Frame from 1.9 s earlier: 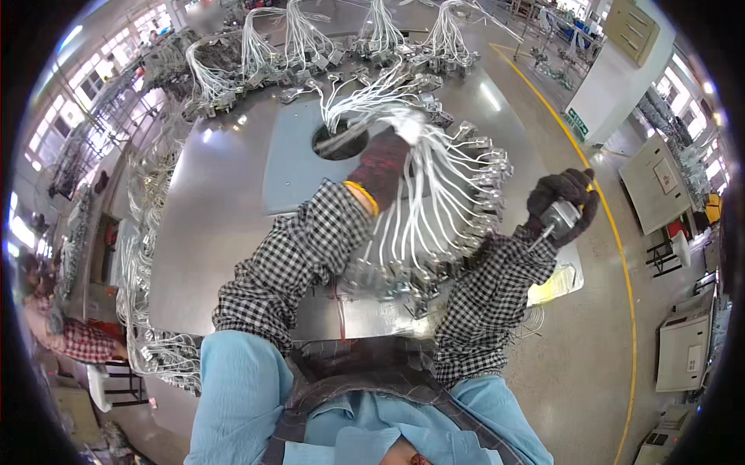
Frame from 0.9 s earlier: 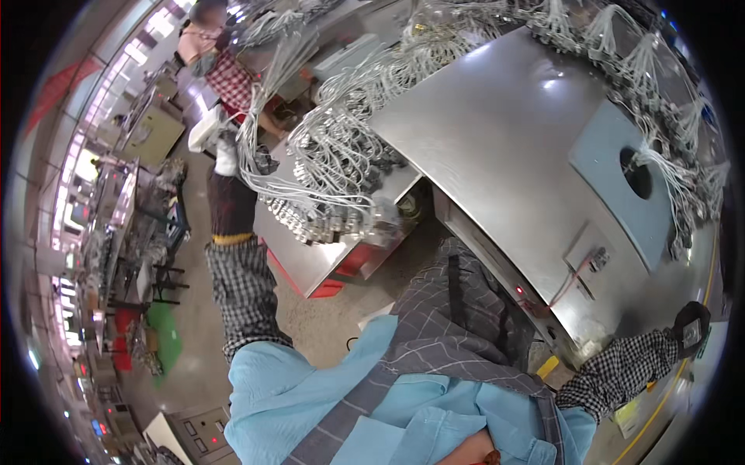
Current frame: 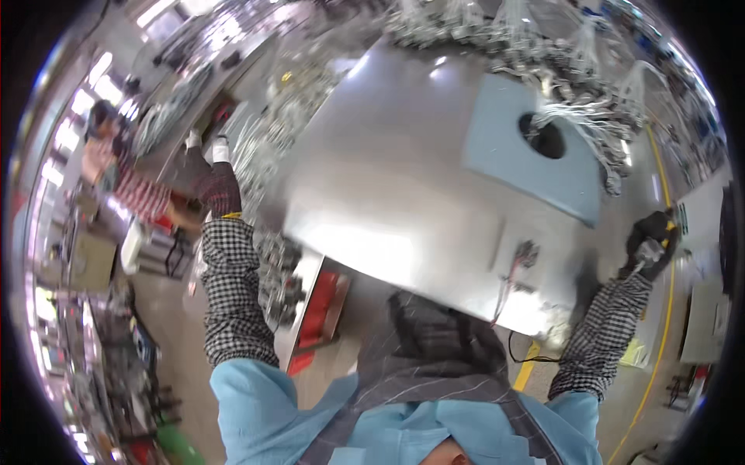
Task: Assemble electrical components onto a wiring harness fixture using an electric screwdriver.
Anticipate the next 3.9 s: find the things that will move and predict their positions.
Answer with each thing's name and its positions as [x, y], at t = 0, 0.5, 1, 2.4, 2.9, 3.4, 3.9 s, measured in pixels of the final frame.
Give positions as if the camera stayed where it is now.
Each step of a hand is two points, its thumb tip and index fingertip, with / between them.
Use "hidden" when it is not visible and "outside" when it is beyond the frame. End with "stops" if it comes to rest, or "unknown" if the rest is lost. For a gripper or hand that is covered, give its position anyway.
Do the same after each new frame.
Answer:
yellow electric screwdriver: [652, 248] [631, 263] [629, 259] [613, 257] [622, 263] stops
bundle of white-wired metal components: [413, 21] [413, 21] [401, 25] [458, 104] [500, 86] stops
bundle of white-wired metal components: [462, 17] [462, 17] [462, 17] [462, 17] [462, 17] [449, 20] [395, 32]
left hand: [219, 136]/[199, 134] [389, 2]/[360, 1] outside [480, 111]/[462, 100] [526, 86]/[521, 66] outside outside
right hand: [672, 232]/[667, 216] [638, 235]/[628, 211] [628, 222]/[617, 204] [629, 244]/[622, 227] [634, 248]/[625, 225] [627, 245]/[617, 227] [629, 244]/[620, 223]

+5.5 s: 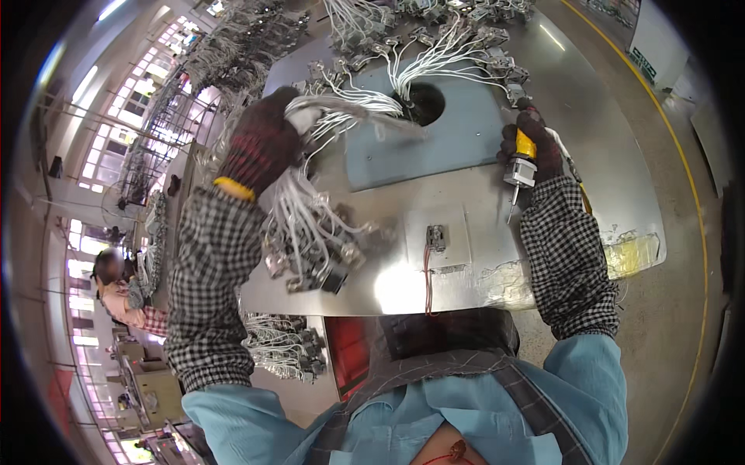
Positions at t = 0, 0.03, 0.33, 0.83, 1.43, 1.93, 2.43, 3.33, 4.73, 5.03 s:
yellow electric screwdriver: [525, 149] [525, 148] [522, 150] [514, 153] [524, 143] [525, 146] [524, 150] [532, 123] [466, 204] [467, 202]
bundle of white-wired metal components: [305, 215] [311, 210] [331, 202] [359, 207] [342, 168] stops
metal component with white wire: hidden hidden hidden hidden hidden hidden [366, 201] [423, 231] [440, 231] [440, 231]
left hand: [312, 117]/[305, 112] [321, 106]/[312, 102] [351, 108]/[338, 95] [418, 128]/[399, 122] [393, 115]/[356, 56] [372, 199]/[355, 174] [375, 223]/[347, 179] [431, 257]/[426, 208] [378, 218]/[388, 201] [401, 214]/[390, 170]
right hand: [522, 118]/[517, 105] [522, 117]/[517, 105] [518, 116]/[515, 112] [510, 119]/[504, 106] [523, 111]/[519, 99] [517, 115]/[517, 106] [517, 118]/[514, 109] [534, 90]/[541, 50] [435, 206]/[502, 101] [441, 202]/[521, 103]

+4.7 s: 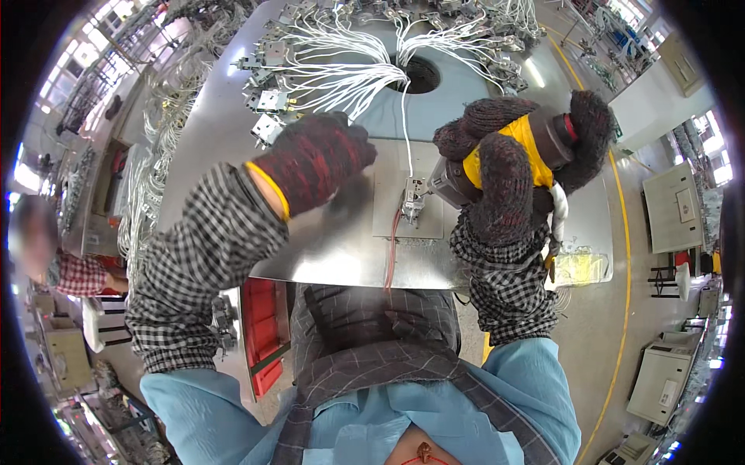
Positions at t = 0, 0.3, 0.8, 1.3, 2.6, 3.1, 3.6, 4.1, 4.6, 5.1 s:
yellow electric screwdriver: [506, 157] [508, 156] [567, 149] [528, 151] [513, 159] [512, 159] [543, 150] [513, 159] stops
metal component with white wire: [413, 200] [413, 200] [466, 207] hidden hidden hidden hidden hidden hidden hidden
metal component with white wire: hidden [372, 124] [431, 181] [411, 184] [412, 197] [412, 197] [412, 197] hidden hidden hidden
metal component with white wire: hidden hidden hidden hidden [368, 189] [381, 198] [408, 187] [413, 195] stops
left hand: [342, 172]/[358, 156] [383, 167]/[380, 120] [441, 213]/[438, 150] [424, 226]/[410, 171] [335, 166]/[357, 167] [392, 223]/[382, 186] [431, 223]/[405, 174] [390, 203]/[387, 149] [336, 217]/[373, 188] [363, 218]/[378, 157]
right hand: [479, 146]/[563, 81] [492, 143]/[578, 90] [593, 125]/[632, 110] [554, 119]/[603, 99] [472, 152]/[569, 104] [492, 143]/[584, 96] [559, 132]/[610, 104] [478, 150]/[560, 95] [470, 142]/[557, 89] [492, 139]/[582, 99]

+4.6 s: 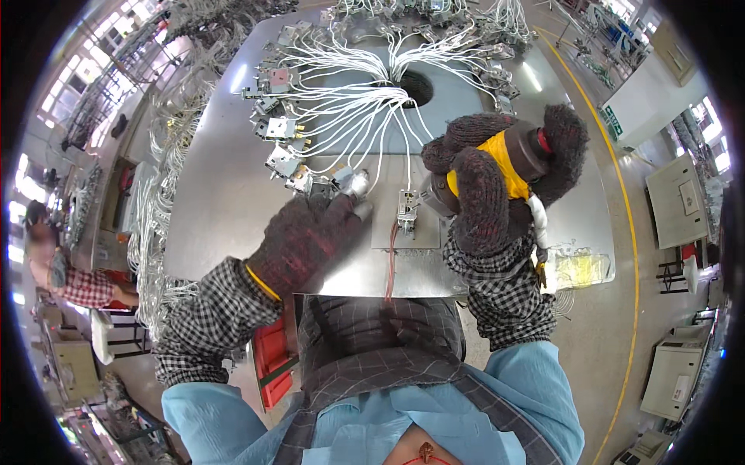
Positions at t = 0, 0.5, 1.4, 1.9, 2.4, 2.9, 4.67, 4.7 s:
yellow electric screwdriver: [494, 166] [491, 168] [513, 163] [509, 170] [494, 168] [510, 158] [488, 161] [488, 160]
metal component with white wire: [362, 209] [357, 202] [411, 206] [410, 207] [407, 209] [407, 209] hidden hidden
metal component with white wire: hidden hidden hidden hidden [356, 201] [371, 197] [407, 207] [407, 207]
left hand: [337, 232]/[371, 202] [361, 232]/[373, 173] [423, 244]/[402, 194] [422, 236]/[407, 188] [360, 232]/[368, 167] [392, 226]/[388, 168] [361, 197]/[360, 154] [363, 193]/[361, 150]
right hand: [453, 156]/[536, 96] [472, 152]/[561, 102] [514, 144]/[571, 97] [496, 151]/[579, 99] [438, 164]/[521, 96] [507, 140]/[572, 90] [446, 154]/[526, 87] [450, 151]/[532, 86]

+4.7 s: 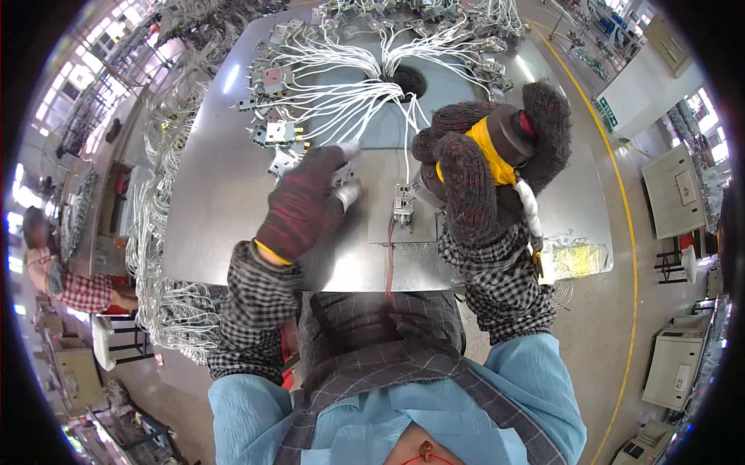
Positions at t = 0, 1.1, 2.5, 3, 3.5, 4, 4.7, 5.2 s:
yellow electric screwdriver: [482, 151] [507, 151] [484, 151] [538, 150] [506, 151] [485, 152] [488, 154] [532, 150]
metal component with white wire: [343, 174] [404, 197] [405, 200] [405, 200] hidden hidden hidden hidden
metal component with white wire: hidden [284, 176] [303, 171] [406, 197] stops
metal component with white wire: hidden [316, 193] [316, 193] [316, 193] [316, 193] [342, 195] [378, 193] [397, 193]
left hand: [358, 188]/[355, 145] [423, 238]/[400, 182] [304, 183]/[284, 143] [425, 236]/[411, 169] [422, 233]/[398, 183] [355, 222]/[344, 162] [380, 210]/[366, 170] [417, 222]/[404, 164]
right hand: [443, 142]/[524, 76] [501, 116]/[569, 85] [454, 143]/[492, 81] [567, 130]/[599, 88] [515, 126]/[581, 85] [442, 163]/[507, 84] [456, 138]/[541, 87] [553, 121]/[600, 93]

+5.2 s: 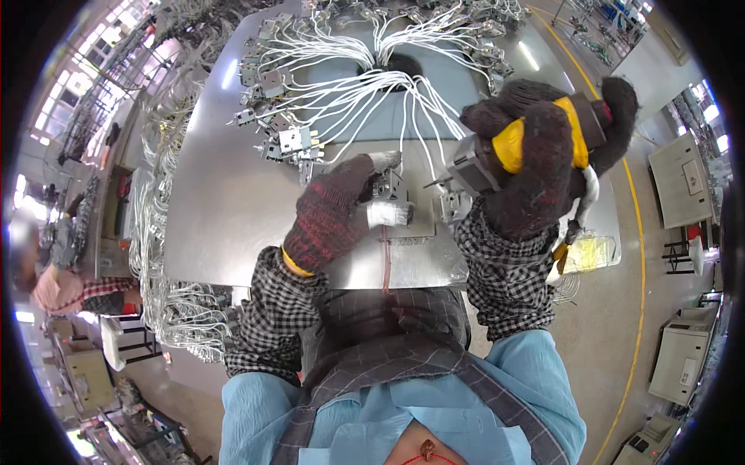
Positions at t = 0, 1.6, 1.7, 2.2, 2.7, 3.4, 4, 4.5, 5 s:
yellow electric screwdriver: [533, 139] [539, 140] [544, 136] [500, 143] [474, 150] [489, 156] [528, 138] [557, 139] [517, 135]
metal component with white wire: [390, 188] [414, 197] [450, 202] hidden hidden hidden hidden hidden hidden
metal component with white wire: [310, 172] [387, 182] [416, 189] [403, 192] [397, 201] stops
metal component with white wire: [296, 141] [296, 141] [296, 141] [296, 141] [308, 149] [333, 120] [384, 170] [364, 176] [390, 179]
left hand: [415, 217]/[399, 156] [399, 209]/[389, 157] [433, 209]/[422, 154] [412, 217]/[403, 171] [328, 157]/[308, 113] [341, 143]/[326, 104] [414, 198]/[399, 132] [382, 200]/[379, 148] [401, 210]/[396, 167]
right hand: [555, 108]/[606, 78] [551, 110]/[591, 80] [573, 113]/[592, 83] [497, 112]/[576, 72] [432, 140]/[513, 63] [441, 148]/[524, 76] [555, 102]/[629, 86] [578, 110]/[641, 107] [522, 117]/[597, 83]

